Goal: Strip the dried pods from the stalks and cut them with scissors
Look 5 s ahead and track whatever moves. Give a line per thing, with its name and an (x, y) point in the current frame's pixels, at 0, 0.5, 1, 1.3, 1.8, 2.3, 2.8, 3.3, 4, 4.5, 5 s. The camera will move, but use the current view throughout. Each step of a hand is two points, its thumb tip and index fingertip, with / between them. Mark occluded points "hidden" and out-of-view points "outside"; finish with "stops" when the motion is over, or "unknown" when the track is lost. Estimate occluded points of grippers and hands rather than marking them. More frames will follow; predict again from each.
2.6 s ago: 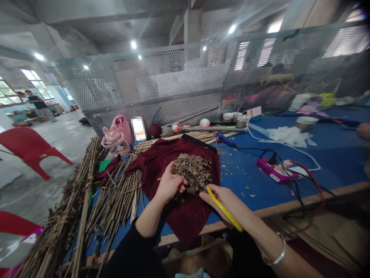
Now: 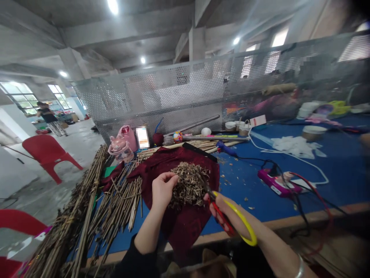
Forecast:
scissors with red and yellow handles: (212, 196) (198, 201) (203, 198) (218, 195) (216, 194) (207, 201) (206, 199) (201, 195) (210, 203) (207, 203) (207, 196)
left hand: (176, 177)/(175, 177) (181, 186)/(178, 187) (172, 184)/(169, 188) (183, 170)/(179, 163) (177, 175)/(181, 169) (171, 178)/(176, 169) (178, 181)/(181, 175) (179, 178)/(176, 174) (169, 174)/(171, 166) (167, 169)/(169, 168) (179, 178)/(176, 168)
right hand: (215, 195)/(207, 203) (190, 203)/(198, 214) (200, 199)/(201, 209) (221, 189)/(210, 199) (219, 190)/(208, 199) (207, 201)/(207, 213) (203, 193)/(206, 209) (195, 185)/(201, 205) (211, 197)/(216, 220) (207, 198)/(210, 221) (202, 201)/(210, 211)

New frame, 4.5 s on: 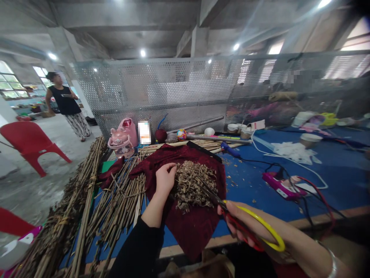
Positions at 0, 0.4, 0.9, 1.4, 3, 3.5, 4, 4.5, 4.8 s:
scissors with red and yellow handles: (223, 205) (224, 197) (227, 195) hidden (210, 195) (212, 197) (214, 204) (207, 201) (213, 200)
left hand: (175, 167)/(176, 165) (189, 176)/(185, 166) (185, 177)/(183, 178) (186, 178)/(187, 179) (191, 182)/(192, 182) (187, 181)/(188, 186) (181, 173)/(182, 178) (189, 182)/(190, 187) (182, 177)/(183, 180)
right hand: (225, 200)/(227, 223) (220, 202)/(226, 213) (225, 199)/(230, 211) unknown

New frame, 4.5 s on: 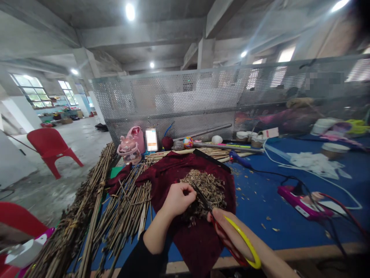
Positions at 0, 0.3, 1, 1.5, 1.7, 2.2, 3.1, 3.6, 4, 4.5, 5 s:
scissors with red and yellow handles: (214, 215) (220, 214) (244, 207) (243, 207) (233, 218) (214, 218) (247, 204) (258, 204) (246, 214) (215, 217) (220, 222)
left hand: (195, 193)/(196, 197) (188, 187)/(188, 190) (172, 203)/(174, 200) (181, 181)/(180, 179) (188, 181)/(184, 179) (194, 188)/(190, 184) (210, 173)/(214, 173) (222, 177)/(226, 180) (193, 176)/(190, 178) (194, 186)/(191, 185) (190, 183)/(190, 185)
right hand: (212, 206)/(210, 221) (222, 207)/(214, 220) (255, 204)/(234, 210) (257, 205)/(235, 212) (253, 210)/(223, 223) (215, 207)/(204, 224) (261, 200)/(237, 207) (278, 205)/(248, 207) (265, 209)/(234, 218) (222, 205)/(203, 221) (225, 210)/(206, 225)

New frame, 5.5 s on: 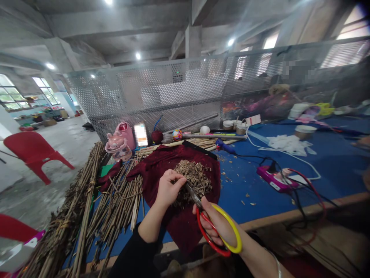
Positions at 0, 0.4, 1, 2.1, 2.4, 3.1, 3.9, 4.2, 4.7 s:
scissors with red and yellow handles: (201, 204) (223, 192) (227, 190) (217, 205) (211, 208) (207, 196) (201, 194) (205, 198) (198, 194)
left hand: (185, 179)/(186, 180) (166, 169)/(166, 165) (170, 162)/(171, 163) (180, 174)/(180, 171) (181, 175)/(182, 173) (178, 173)/(178, 171) (182, 177)/(183, 174) (175, 171)/(175, 169) (183, 178)/(184, 176)
right hand: (199, 196)/(194, 211) (228, 187)/(215, 196) (234, 187)/(218, 196) (226, 195)/(206, 212) (210, 199)/(203, 215) (209, 188)/(203, 204) (199, 186)/(194, 201) (209, 186)/(194, 203) (196, 185)/(190, 200)

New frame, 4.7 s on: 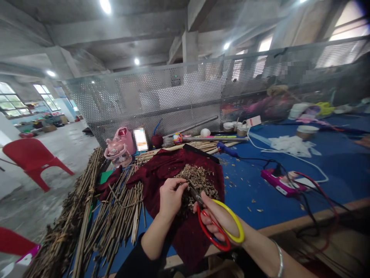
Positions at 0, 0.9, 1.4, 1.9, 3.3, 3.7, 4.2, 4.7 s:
scissors with red and yellow handles: (201, 202) (205, 207) (218, 211) (247, 195) (224, 208) (214, 204) (220, 193) (223, 194)
pile of dried brown pods: (197, 186) (197, 186) (197, 186) (204, 192) (195, 189) (191, 186) (193, 190) (196, 189)
left hand: (185, 184)/(186, 182) (187, 186)/(184, 176) (179, 180)/(180, 177) (203, 190)/(205, 184) (188, 185)/(190, 183) (190, 193)/(193, 190) (176, 178)/(172, 172) (193, 181)/(187, 168)
right hand: (199, 192)/(194, 208) (204, 196)/(197, 213) (219, 202)/(207, 217) (259, 190)/(236, 197) (221, 213)/(221, 219) (206, 207)/(219, 219) (221, 191)/(217, 202) (223, 190)/(218, 202)

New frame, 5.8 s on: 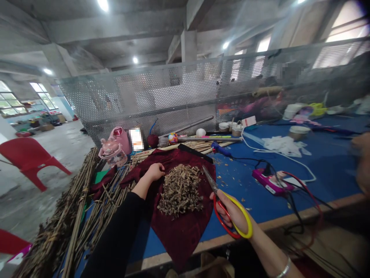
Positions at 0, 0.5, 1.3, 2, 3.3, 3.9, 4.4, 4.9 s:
scissors with red and yellow handles: (217, 192) (222, 191) (224, 192) (206, 191) hidden (200, 199) (203, 199) (200, 201)
left hand: (162, 173)/(162, 171) (196, 165)/(195, 167) (183, 171)/(185, 173) (176, 184)/(176, 173) (176, 180)/(174, 174) (179, 185)/(178, 184) (174, 182)/(173, 179) (175, 182)/(174, 180)
right hand: (217, 189)/(211, 198) (224, 191)/(216, 198) (226, 192)/(217, 197) (196, 196)/(206, 198) unknown

